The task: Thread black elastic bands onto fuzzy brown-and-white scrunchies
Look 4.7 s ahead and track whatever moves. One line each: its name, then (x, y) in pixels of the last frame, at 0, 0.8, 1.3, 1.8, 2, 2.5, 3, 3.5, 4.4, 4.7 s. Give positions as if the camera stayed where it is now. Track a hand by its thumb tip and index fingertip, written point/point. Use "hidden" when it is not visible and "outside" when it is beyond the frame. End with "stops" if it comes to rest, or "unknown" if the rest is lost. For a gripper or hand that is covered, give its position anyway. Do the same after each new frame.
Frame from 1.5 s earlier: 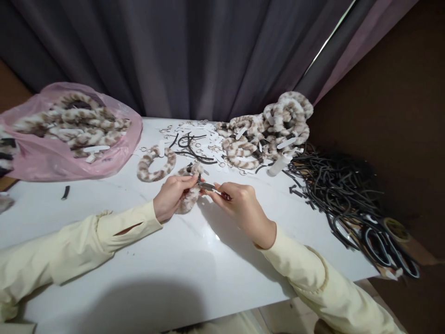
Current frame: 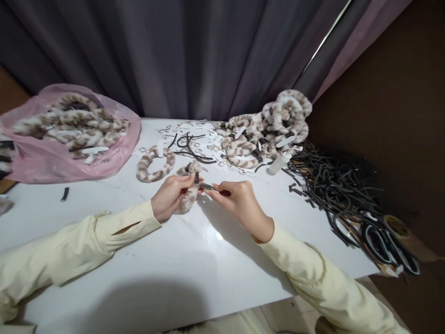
pink thread snips: (216, 189) (214, 191) (209, 188) (208, 188) (205, 187) (206, 186) (207, 187) (210, 186) stops
right hand: (209, 191)/(217, 201) (206, 192)/(215, 201) (208, 192)/(211, 194) (205, 191)/(207, 196) (202, 188)/(202, 192) (203, 188)/(206, 193) (204, 190)/(208, 197) stops

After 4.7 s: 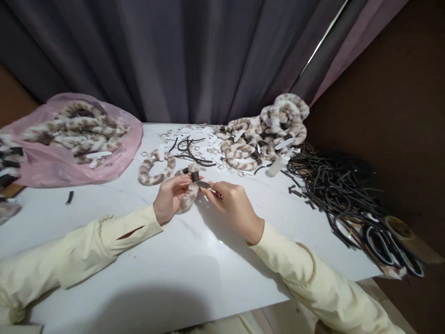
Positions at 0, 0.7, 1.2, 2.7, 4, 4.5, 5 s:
fuzzy brown-and-white scrunchie with black band: (188, 190) (189, 191) (189, 190) (187, 190) (189, 185) (187, 184) (188, 180)
left hand: (191, 178)/(196, 177) (200, 176)/(200, 182) (198, 173)/(202, 179) (199, 174)/(203, 178) (198, 165)/(205, 169) (198, 163)/(202, 170) (199, 166)/(197, 169)
right hand: (206, 191)/(211, 200) (205, 191)/(210, 200) (206, 189)/(211, 198) (207, 187)/(210, 197) (210, 186)/(222, 199) (207, 187)/(218, 200) (206, 189)/(217, 202)

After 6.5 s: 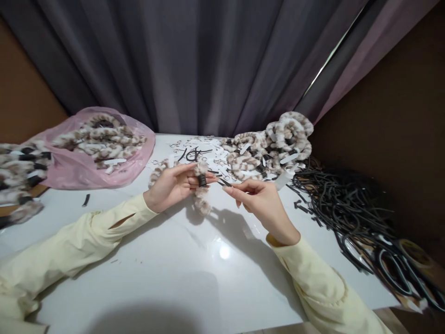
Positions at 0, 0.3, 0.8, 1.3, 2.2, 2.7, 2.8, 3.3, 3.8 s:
fuzzy brown-and-white scrunchie with black band: (201, 191) (194, 193) (196, 185) (202, 199) (202, 211) (202, 205) (203, 210) (206, 217) (197, 210)
pink thread snips: (230, 186) (224, 192) (224, 193) (232, 198) (248, 208) (248, 208) (248, 208) (248, 208) hidden
left hand: (198, 164)/(213, 173) (204, 173)/(212, 179) (210, 200)/(205, 200) (209, 212)/(207, 209) (196, 227)/(214, 223) (195, 222)/(211, 214) (196, 216)/(213, 208) (193, 221)/(214, 217) (192, 195)/(198, 193)
right hand: (226, 188)/(234, 198) (221, 193)/(229, 204) (223, 193)/(230, 200) (225, 211)/(227, 196) (207, 228)/(208, 229) (208, 220)/(210, 219) (208, 216)/(210, 215) (207, 227)/(214, 223) (223, 194)/(216, 210)

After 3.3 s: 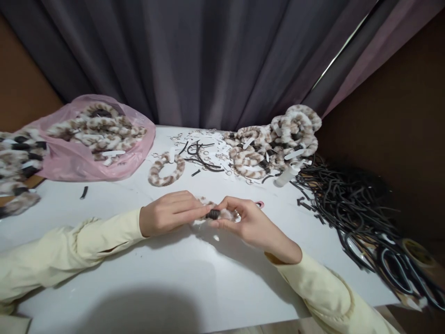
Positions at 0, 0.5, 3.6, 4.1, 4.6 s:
fuzzy brown-and-white scrunchie with black band: (209, 212) (198, 205) hidden hidden hidden
left hand: (195, 217)/(217, 213) (194, 190)/(200, 188) unknown
right hand: (210, 223)/(216, 219) (226, 189)/(219, 206) outside (24, 248)/(61, 240) outside/(28, 250)

